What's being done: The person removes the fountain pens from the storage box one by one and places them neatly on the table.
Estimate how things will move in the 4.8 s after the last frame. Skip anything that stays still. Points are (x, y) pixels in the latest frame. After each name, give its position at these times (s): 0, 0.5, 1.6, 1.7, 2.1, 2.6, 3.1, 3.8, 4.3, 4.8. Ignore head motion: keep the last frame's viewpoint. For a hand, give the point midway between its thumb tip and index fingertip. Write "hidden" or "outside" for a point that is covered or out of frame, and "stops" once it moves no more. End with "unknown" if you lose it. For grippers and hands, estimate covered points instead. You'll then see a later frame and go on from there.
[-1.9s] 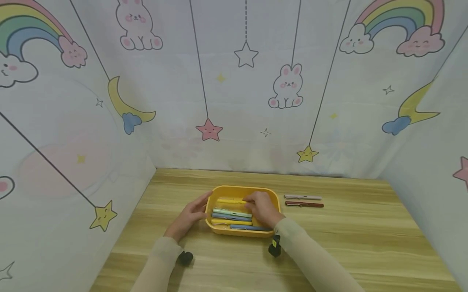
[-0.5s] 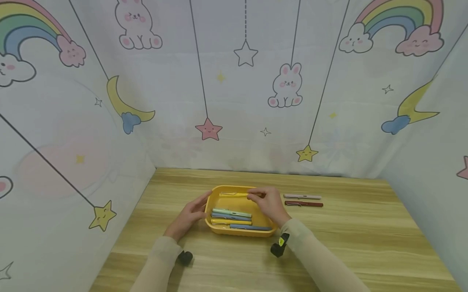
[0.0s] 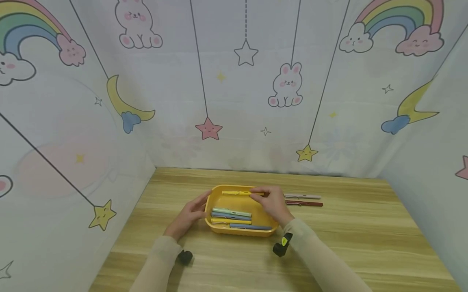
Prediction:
yellow fountain pen: (242, 193) (246, 193) (269, 192) (273, 191) (285, 191) (298, 195) (304, 205) (303, 210) stops
right hand: (245, 192) (250, 192) (272, 190) (276, 190) (288, 190) (301, 192) (306, 201) (304, 207) stops

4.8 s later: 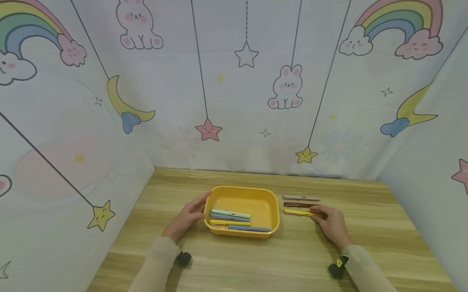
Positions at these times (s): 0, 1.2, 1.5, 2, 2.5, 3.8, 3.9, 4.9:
right hand: (305, 211) (306, 209) (305, 207) (292, 199) (272, 194) (240, 197) (239, 199) (235, 210)

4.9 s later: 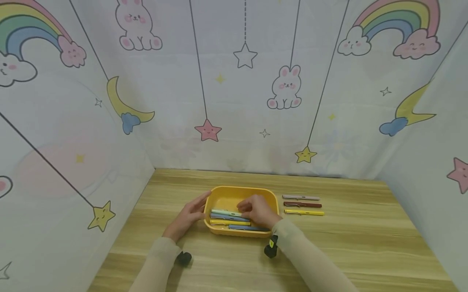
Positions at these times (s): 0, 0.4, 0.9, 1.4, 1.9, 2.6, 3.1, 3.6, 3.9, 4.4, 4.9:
mint green fountain pen: (230, 213) (231, 213) (233, 211) (234, 207) (235, 201) (237, 196) (239, 196) (242, 198) (245, 197) (257, 197) (273, 198)
right hand: (235, 210) (236, 211) (237, 210) (236, 206) (238, 201) (242, 195) (243, 195) (246, 196) (250, 195) (261, 196) (277, 197)

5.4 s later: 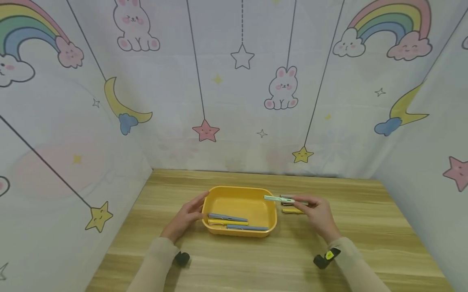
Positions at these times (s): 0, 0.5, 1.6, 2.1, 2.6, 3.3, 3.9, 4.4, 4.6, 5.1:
mint green fountain pen: (285, 200) (299, 206) (302, 221) stops
right hand: (288, 199) (302, 205) (304, 220) (304, 222) (304, 221) (304, 220) (304, 219) (302, 209) (293, 204) (265, 197)

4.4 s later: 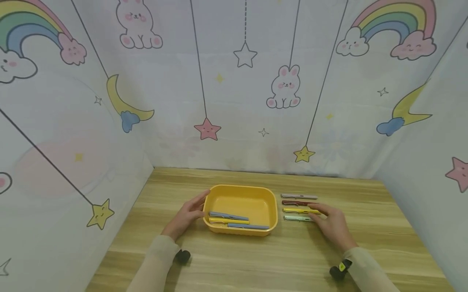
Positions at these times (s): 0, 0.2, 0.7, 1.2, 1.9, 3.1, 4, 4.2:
right hand: (303, 208) (294, 203) (267, 196) (245, 196) (234, 203) (232, 212) stops

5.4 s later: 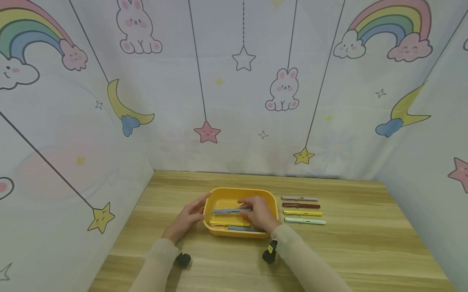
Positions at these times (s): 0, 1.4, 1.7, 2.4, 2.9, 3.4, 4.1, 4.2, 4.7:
blue fountain pen: (233, 211) (243, 203) (250, 204) (268, 203) (283, 204) (300, 211) (306, 229) stops
right hand: (234, 206) (249, 202) (256, 203) (273, 201) (288, 202) (304, 208) (309, 223) (309, 224) (310, 228)

